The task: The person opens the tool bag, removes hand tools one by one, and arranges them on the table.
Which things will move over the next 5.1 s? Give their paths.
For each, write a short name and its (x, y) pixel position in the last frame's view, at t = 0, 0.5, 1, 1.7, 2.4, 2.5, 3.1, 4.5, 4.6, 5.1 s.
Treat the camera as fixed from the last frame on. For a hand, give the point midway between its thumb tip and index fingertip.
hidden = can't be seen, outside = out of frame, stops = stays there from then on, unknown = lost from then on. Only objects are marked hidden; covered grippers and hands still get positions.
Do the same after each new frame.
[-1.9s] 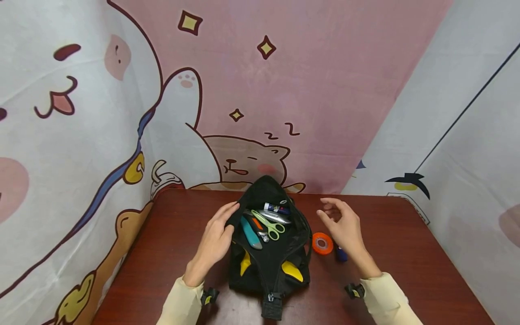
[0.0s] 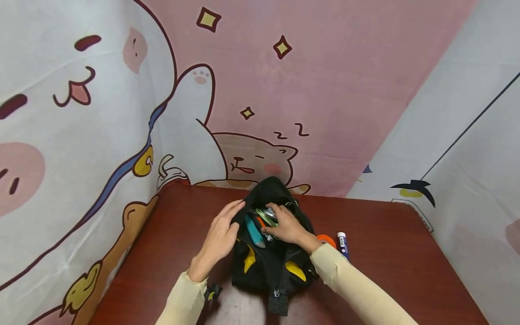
silver utility knife: (271, 216) (271, 217) (271, 218) (271, 222) (272, 221) (272, 221) (271, 219) (299, 205) (306, 206) (337, 214)
right hand: (270, 216) (272, 216) (272, 217) (274, 225) (276, 225) (277, 226) (276, 220) (304, 207) (311, 208) (341, 214)

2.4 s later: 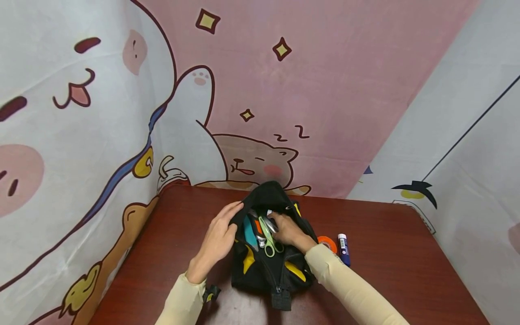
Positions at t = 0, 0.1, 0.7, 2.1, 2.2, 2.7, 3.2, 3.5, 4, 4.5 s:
silver utility knife: (271, 223) (271, 223) (271, 220) (298, 207) (305, 208) (336, 216) (355, 234) (360, 243) (359, 251) (357, 254)
right hand: (276, 227) (277, 227) (276, 221) (304, 209) (311, 210) (341, 216) (360, 230) (364, 237) (364, 246) (361, 247)

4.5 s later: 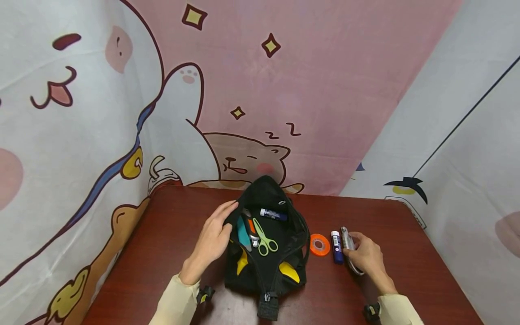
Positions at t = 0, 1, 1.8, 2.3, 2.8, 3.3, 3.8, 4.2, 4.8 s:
right hand: (354, 243) (356, 240) (340, 212) (306, 207) (273, 214) (268, 221) (266, 230) (266, 234) (266, 237)

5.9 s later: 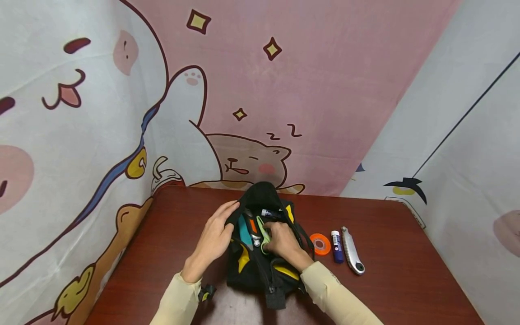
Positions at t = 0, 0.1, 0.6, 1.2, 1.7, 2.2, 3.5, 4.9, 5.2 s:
light green scissors: (265, 234) (265, 233) (266, 225) (272, 219) (288, 212) (311, 209) (361, 231) (364, 250) (365, 250)
right hand: (269, 237) (269, 236) (270, 227) (276, 219) (292, 212) (316, 210) (368, 233) (371, 253) (371, 254)

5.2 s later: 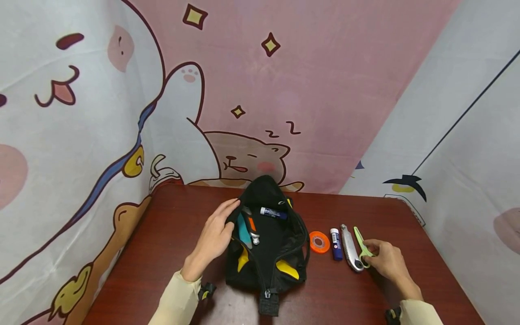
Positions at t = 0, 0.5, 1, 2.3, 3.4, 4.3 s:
right hand: (370, 252) (370, 249) (369, 232) (280, 205) (266, 210) (270, 215)

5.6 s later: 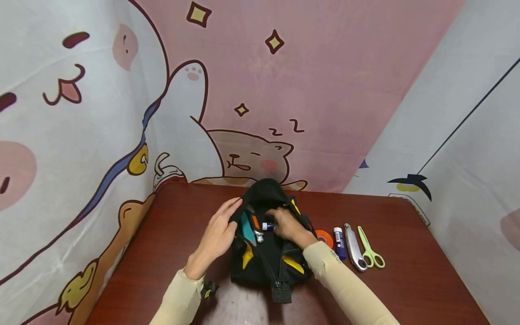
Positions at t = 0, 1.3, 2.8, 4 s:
blue glue stick with white end: (271, 227) (272, 214) (338, 211) (385, 235)
right hand: (276, 222) (274, 213) (345, 208) (393, 231)

